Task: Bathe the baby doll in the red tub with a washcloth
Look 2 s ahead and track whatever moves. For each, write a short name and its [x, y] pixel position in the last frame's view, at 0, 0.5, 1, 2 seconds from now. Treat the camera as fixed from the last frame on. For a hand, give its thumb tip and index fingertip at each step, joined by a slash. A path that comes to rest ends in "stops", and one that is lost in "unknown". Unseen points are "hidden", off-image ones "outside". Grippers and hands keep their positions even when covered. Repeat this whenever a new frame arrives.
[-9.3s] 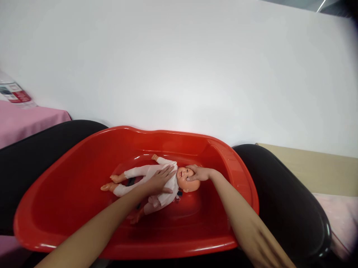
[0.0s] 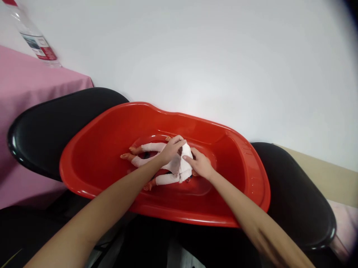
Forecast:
white washcloth: [182, 156] [195, 147] [168, 174] hidden
left hand: [187, 141]/[181, 145] [178, 176]/[186, 168] [173, 169]/[180, 165] [167, 150]/[170, 149]
right hand: [183, 156]/[184, 153] [193, 154]/[190, 150] [174, 181]/[171, 188] [167, 167]/[159, 171]

